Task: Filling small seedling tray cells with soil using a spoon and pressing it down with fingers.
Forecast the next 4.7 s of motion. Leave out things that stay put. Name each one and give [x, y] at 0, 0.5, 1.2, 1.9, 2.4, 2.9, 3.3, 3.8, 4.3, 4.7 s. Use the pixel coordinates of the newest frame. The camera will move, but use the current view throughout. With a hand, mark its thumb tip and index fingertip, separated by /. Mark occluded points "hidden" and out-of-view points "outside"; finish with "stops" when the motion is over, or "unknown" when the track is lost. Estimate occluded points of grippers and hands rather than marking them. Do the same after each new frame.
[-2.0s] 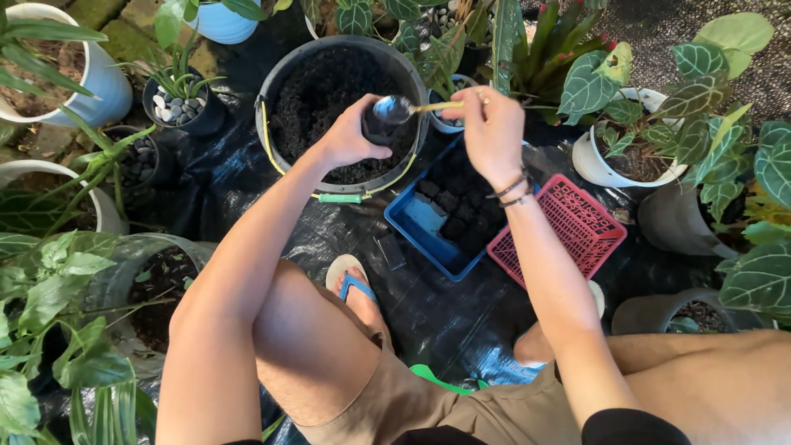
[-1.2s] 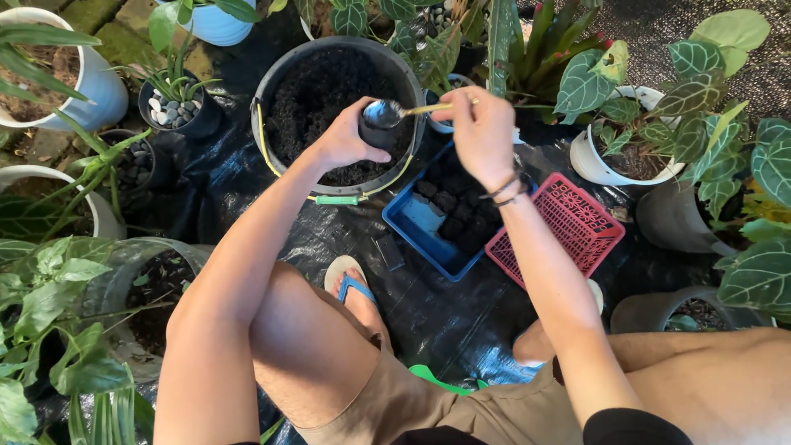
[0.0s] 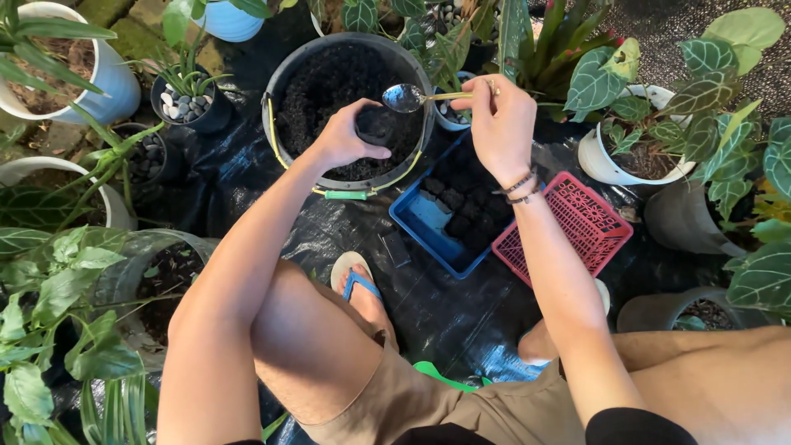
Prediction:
metal spoon with gold handle: [439, 96] [426, 93] [410, 118] [394, 152] stops
small black seedling bag: [377, 125] [376, 119] [325, 94] [345, 92] [430, 148] [440, 216] stops
left hand: [383, 156]/[381, 111] [388, 148]/[377, 98] [339, 122]/[314, 77] [358, 117]/[336, 72] [434, 178]/[441, 131] [444, 230]/[445, 204] [438, 224]/[429, 202] [423, 231]/[430, 200] [426, 228]/[429, 203] [430, 230]/[430, 201]
right hand: [478, 86]/[466, 89] [470, 83]/[455, 87] [419, 137]/[412, 120] [436, 166]/[427, 143] [594, 226]/[597, 203] [670, 260]/[670, 220] [674, 266]/[672, 224] [675, 275]/[674, 234] [685, 282]/[685, 240] [687, 285]/[686, 242]

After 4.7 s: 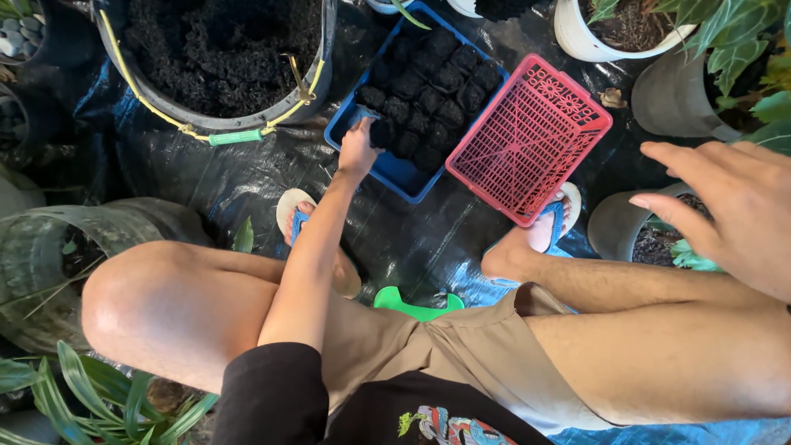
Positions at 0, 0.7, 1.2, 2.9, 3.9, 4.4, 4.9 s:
small black seedling bag: [344, 172] [344, 172] [344, 172] [344, 172] [344, 172] [342, 159] [327, 167]
right hand: [648, 204]/[653, 148] [649, 206]/[653, 149] [653, 204]/[659, 146] [562, 177]/[558, 128] [342, 165]/[336, 149] [343, 157]/[340, 153] [313, 155]/[315, 150]

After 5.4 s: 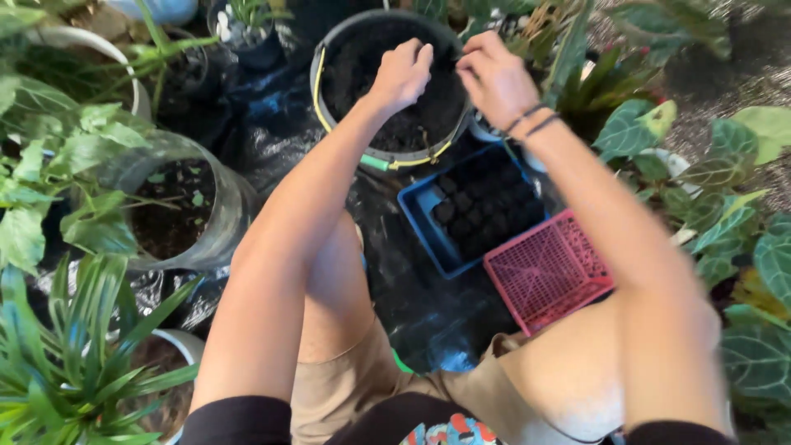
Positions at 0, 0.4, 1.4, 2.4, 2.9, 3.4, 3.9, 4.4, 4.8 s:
small black seedling bag: [455, 59] [453, 63] [446, 94] [470, 89] [465, 93] [464, 93] [477, 96] [467, 95] [466, 99]
left hand: [429, 52]/[426, 62] [447, 65]/[443, 53] [430, 97]/[427, 96] [462, 99]/[455, 86] [445, 101]/[453, 82] [447, 103]/[453, 61] [462, 109]/[467, 75] [471, 127]/[466, 76] [477, 91]/[454, 69]
right hand: [465, 73]/[466, 69] [462, 85]/[465, 84] [477, 106]/[479, 106] [488, 103]/[496, 89] [479, 103]/[490, 83] [483, 104]/[490, 87] [494, 96]/[498, 84] [485, 97]/[494, 82] [473, 98]/[476, 88]

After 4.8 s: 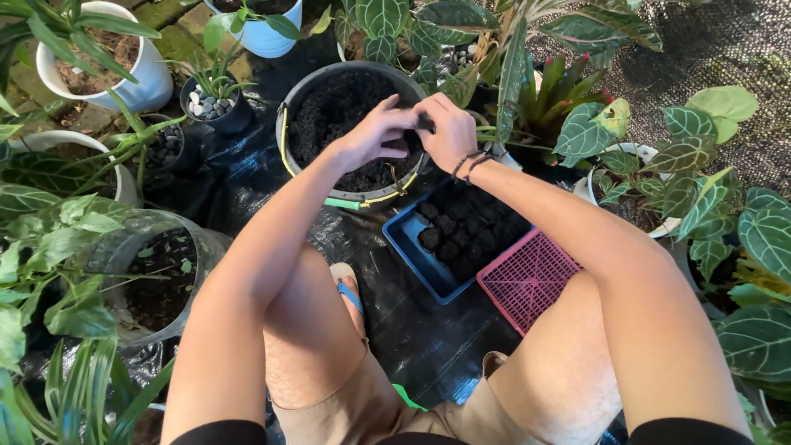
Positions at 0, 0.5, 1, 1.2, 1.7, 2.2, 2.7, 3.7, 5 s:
small black seedling bag: [418, 126] [405, 133] [407, 132] [407, 131] [398, 131] [398, 136] [391, 130] [394, 138] [366, 126]
left hand: [416, 119]/[398, 101] [397, 105]/[401, 114] [396, 103]/[406, 110] [394, 104]/[411, 118] [389, 111]/[404, 115] [391, 116]/[408, 121] [379, 108]/[394, 115] [389, 116]/[409, 119] [346, 93]/[372, 120]
right hand: [417, 125]/[414, 116] [403, 122]/[402, 118] [406, 114]/[406, 115] [413, 121]/[405, 113] [410, 130]/[404, 113] [404, 133]/[397, 115] [397, 131]/[394, 111] [410, 135]/[404, 108] [386, 137]/[385, 133]

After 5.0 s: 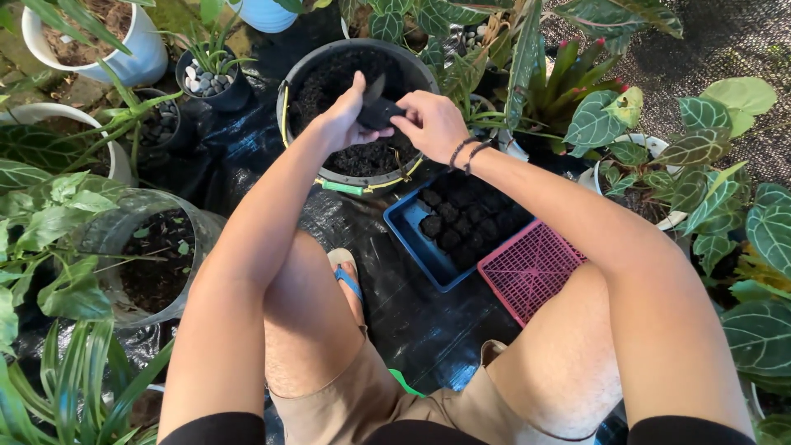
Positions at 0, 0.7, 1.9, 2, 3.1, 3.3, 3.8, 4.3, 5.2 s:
metal spoon with gold handle: [399, 159] [399, 159] [399, 159] [399, 159] [399, 159] [399, 159] [399, 159] [397, 133] [392, 112]
small black seedling bag: [378, 108] [399, 99] [389, 104] [390, 106] [398, 112] [391, 107] [339, 95] [326, 100] [338, 102]
left hand: [359, 72]/[384, 102] [380, 73]/[395, 80] [393, 140]/[394, 79] [393, 143]/[394, 81] [402, 140]/[408, 89] [394, 133]/[399, 87] [351, 113]/[342, 73] [333, 120]/[325, 85] [342, 119]/[341, 87]
right hand: [400, 120]/[399, 116] [406, 118]/[412, 121] [413, 119]/[412, 111] [413, 118]/[410, 111] [426, 111]/[410, 108] [431, 99]/[406, 89] [423, 184]/[398, 169] [406, 133]/[403, 134] [398, 118]/[401, 121]

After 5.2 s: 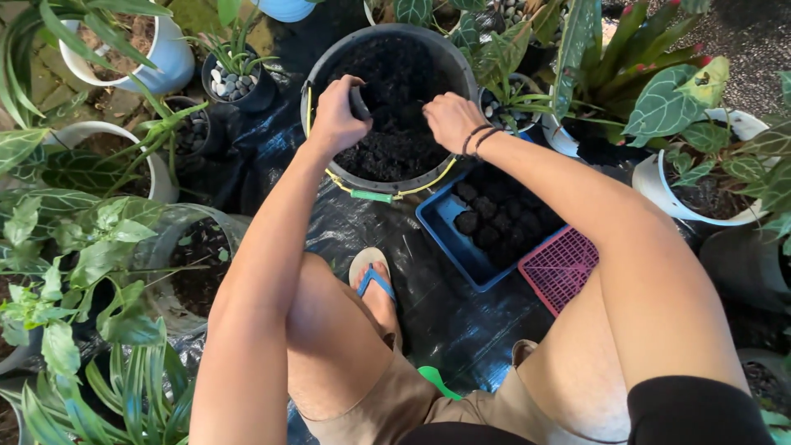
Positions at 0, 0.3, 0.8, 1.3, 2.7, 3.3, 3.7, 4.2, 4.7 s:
metal spoon with gold handle: [421, 111] [426, 113] [451, 114] [470, 107] [510, 138] [488, 150] [446, 109] [435, 83] hidden
small black seedling bag: [360, 103] [357, 107] [365, 110] [396, 116] [447, 110] [447, 119] [411, 128] [380, 101] [384, 72]
left hand: [365, 121]/[362, 86] [363, 128]/[358, 92] [364, 137]/[361, 99] [393, 144]/[392, 104] [457, 144]/[447, 96] [463, 148]/[441, 86] [421, 154]/[402, 105] [401, 120]/[364, 80] [411, 92]/[367, 40]
right hand: [428, 113]/[431, 115] [433, 111]/[434, 117] [468, 90]/[459, 102] [496, 73]/[482, 86] [509, 136]/[502, 123] [499, 148]/[488, 135] [480, 121]/[469, 107] [453, 95]/[449, 86] [433, 109]/[431, 106]

